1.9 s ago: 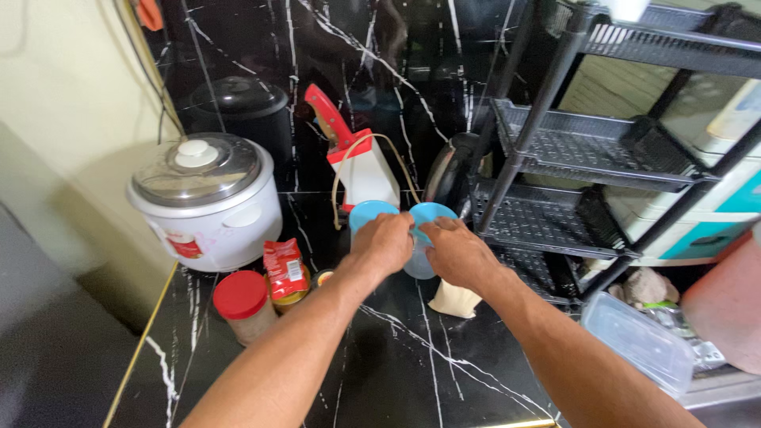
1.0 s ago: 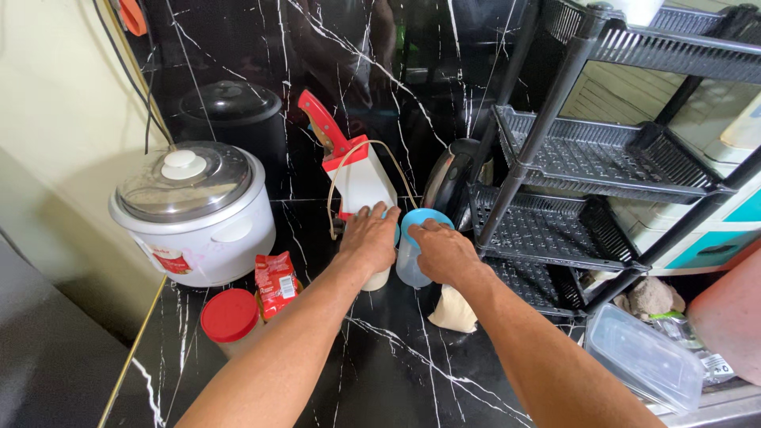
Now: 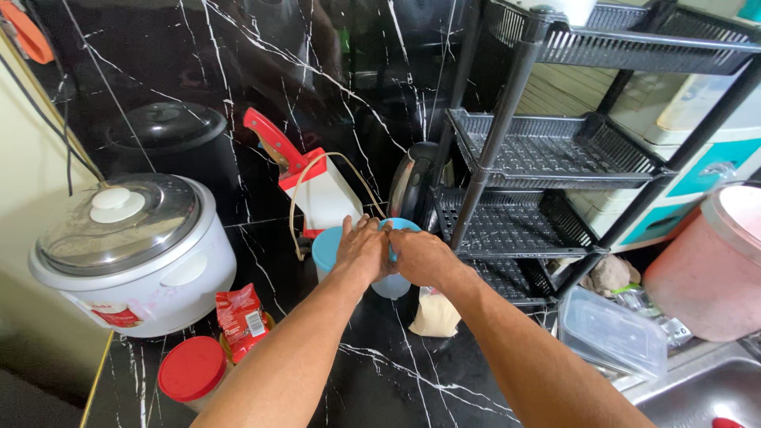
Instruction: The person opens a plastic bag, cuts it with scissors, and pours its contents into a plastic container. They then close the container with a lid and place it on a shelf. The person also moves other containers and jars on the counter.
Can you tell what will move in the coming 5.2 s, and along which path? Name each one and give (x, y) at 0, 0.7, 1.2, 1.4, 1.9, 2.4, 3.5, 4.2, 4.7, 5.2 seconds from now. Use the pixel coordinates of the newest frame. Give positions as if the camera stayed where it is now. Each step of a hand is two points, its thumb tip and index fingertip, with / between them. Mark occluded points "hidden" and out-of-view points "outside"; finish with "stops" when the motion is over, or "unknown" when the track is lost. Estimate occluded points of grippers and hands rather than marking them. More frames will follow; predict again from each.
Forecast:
empty clear container with blue lid: (395, 257) (394, 263) (386, 263) (387, 255) (389, 261) (382, 300) (466, 370) (489, 378) (532, 356) (528, 354)
left hand: (397, 272)/(390, 220) (405, 275)/(385, 230) (370, 268)/(371, 223) (367, 268)/(370, 229) (356, 274)/(354, 230) (344, 273)/(359, 230) (452, 332)/(443, 326) (473, 339)/(457, 329) (508, 323)/(483, 330) (504, 321)/(476, 325)
right hand: (401, 261)/(398, 248) (410, 249)/(401, 239) (386, 263)/(395, 219) (377, 266)/(399, 221) (383, 269)/(399, 228) (373, 311)/(391, 261) (474, 403)/(486, 316) (484, 401)/(507, 315) (516, 374)/(566, 309) (539, 324)/(557, 289)

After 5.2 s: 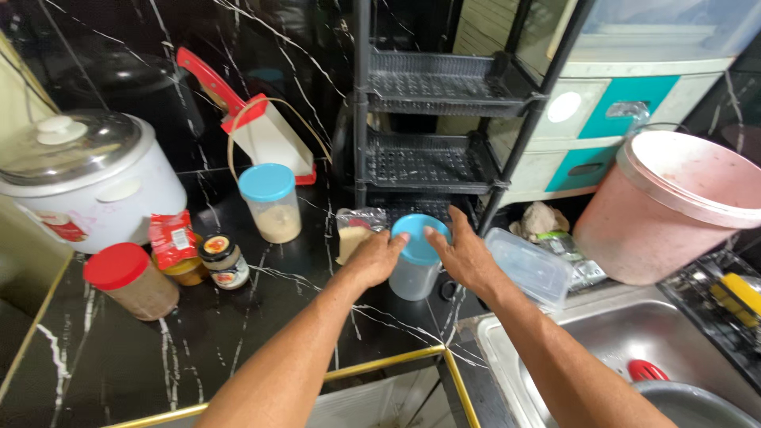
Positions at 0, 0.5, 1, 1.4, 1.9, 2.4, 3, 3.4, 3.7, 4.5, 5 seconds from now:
empty clear container with blue lid: (417, 256) (415, 252) (410, 249) (410, 249) (410, 249) (411, 250) (334, 250) (297, 209) (310, 208) (318, 199) (318, 199)
left hand: (406, 233)/(391, 244) (405, 236)/(388, 231) (349, 147)/(351, 146) (361, 144)/(355, 144) (348, 160)/(353, 154) (336, 165)/(330, 190) (333, 283)/(328, 237) (307, 233)/(278, 192) (319, 225)/(294, 200) (347, 218)/(346, 193) (340, 213)/(343, 216)
right hand: (429, 230)/(456, 207) (433, 232)/(445, 218) (433, 202)/(432, 200) (386, 167)/(395, 169) (389, 166)/(390, 168) (394, 247)/(413, 202) (315, 248)/(331, 203) (285, 216)/(297, 172) (294, 209)/(310, 175) (373, 216)/(385, 192) (376, 214)/(377, 213)

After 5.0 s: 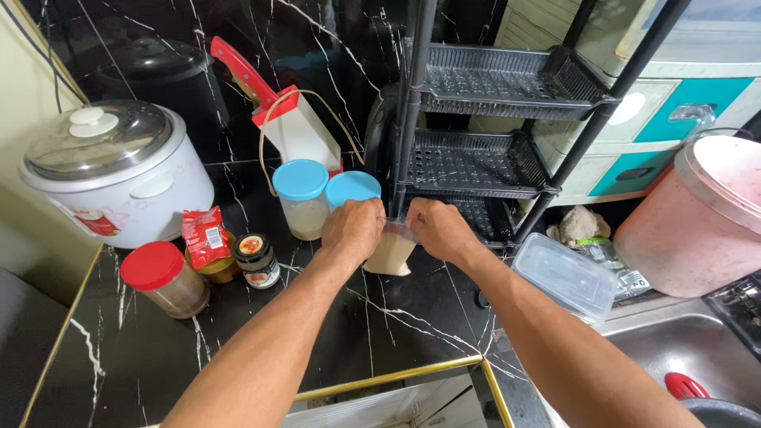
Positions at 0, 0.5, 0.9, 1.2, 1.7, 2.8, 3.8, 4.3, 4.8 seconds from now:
small plastic bag of beige powder: (391, 247) (399, 252) (400, 245) (398, 245) (404, 245) (410, 256) stops
black-handled scissors: (482, 297) (482, 297) (482, 297) (482, 297) (482, 297) (496, 296) (466, 298) (453, 268) (437, 232)
left hand: (375, 220)/(378, 223) (386, 230)/(391, 227) (384, 224)/(388, 225) (387, 223)/(391, 222) (395, 220)/(386, 208) (484, 310)/(478, 303) (468, 298)/(450, 296) (448, 251)/(452, 262) (423, 215)/(428, 217)
right hand: (413, 223)/(413, 221) (413, 225)/(410, 221) (441, 232)/(441, 229) (492, 243)/(487, 245) (476, 263)/(475, 264) (505, 318)/(510, 300) (480, 316)/(484, 300) (462, 282)/(465, 271) (452, 259)/(451, 227)

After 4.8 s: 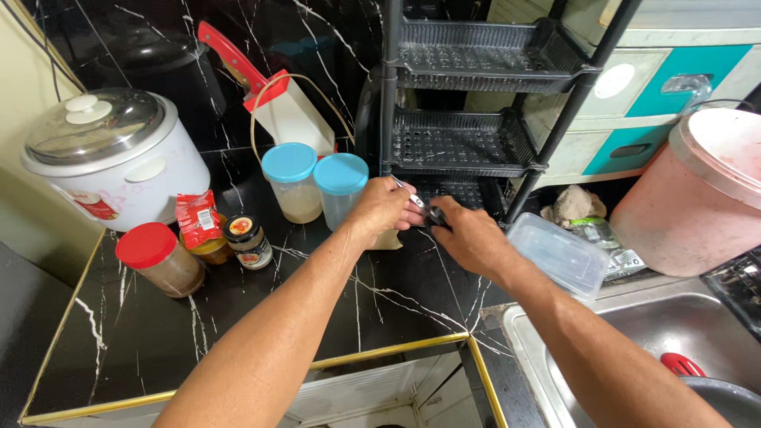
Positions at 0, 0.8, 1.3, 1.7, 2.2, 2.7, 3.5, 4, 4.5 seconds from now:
small plastic bag of beige powder: (386, 238) (384, 219) stops
black-handled scissors: (420, 204) (439, 214) (426, 212) (418, 211) (419, 214) (416, 214) (413, 212) (413, 212) (406, 208)
left hand: (407, 190)/(413, 192) (395, 203)/(396, 191) (395, 202)/(397, 203) (400, 205)/(403, 206) (401, 206)/(403, 208) (402, 208)/(404, 210) (403, 207)/(406, 206) (383, 210)/(388, 194) (386, 205)/(390, 207)
right hand: (433, 230)/(433, 199) (455, 238)/(457, 210) (444, 236)/(442, 211) (437, 238)/(432, 212) (434, 237)/(428, 215) (425, 238)/(423, 213) (423, 234)/(418, 212) (422, 233)/(415, 210) (414, 231)/(419, 201)

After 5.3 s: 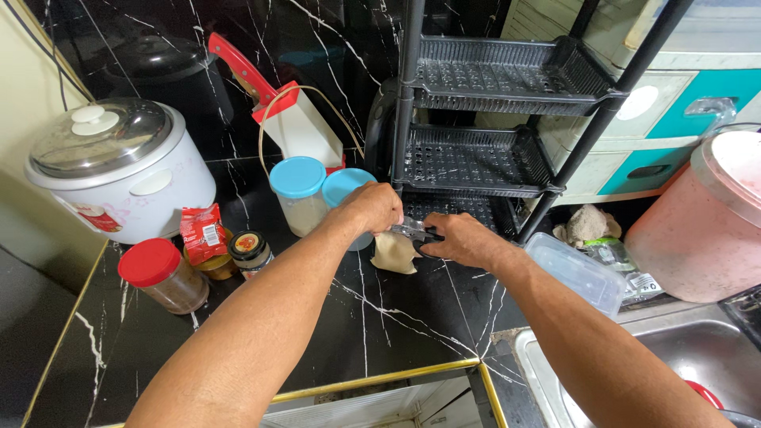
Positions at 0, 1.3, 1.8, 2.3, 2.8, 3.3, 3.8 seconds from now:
black-handled scissors: (416, 232) (409, 229) (409, 228) (428, 234) (474, 248) (479, 289) (481, 296)
left hand: (395, 219)/(400, 223) (395, 209)/(393, 214) (397, 207)/(398, 211) (392, 205)/(393, 207) (399, 214)/(401, 220) (439, 233)/(440, 229) (458, 250)/(457, 248)
right hand: (424, 254)/(426, 223) (417, 248)/(422, 221) (415, 249)/(422, 227) (434, 254)/(442, 222) (483, 266)/(493, 239) (492, 308)/(498, 297) (488, 322)/(493, 317)

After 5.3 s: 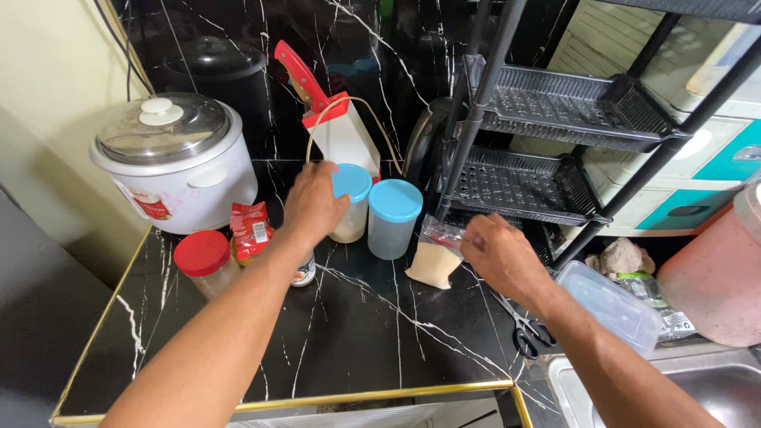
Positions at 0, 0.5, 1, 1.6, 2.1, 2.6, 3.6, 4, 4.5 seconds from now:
blue-lidded container with beige powder: (348, 202) (349, 204) (346, 193) (385, 223) (469, 311) (483, 315) (481, 314) (485, 317) (487, 317)
left hand: (348, 199)/(334, 168) (359, 219)/(336, 160) (353, 205)/(326, 144) (397, 244)/(376, 141) (490, 343)/(461, 244) (508, 348)/(457, 267) (503, 350)/(473, 281) stops
right hand: (464, 246)/(472, 243) (397, 223)/(404, 212) (379, 203)/(386, 193) (381, 207)/(397, 160) (464, 322)/(473, 269) (493, 333)/(507, 276) (459, 317)/(475, 268) (462, 321)/(478, 270) (466, 324)/(477, 268)

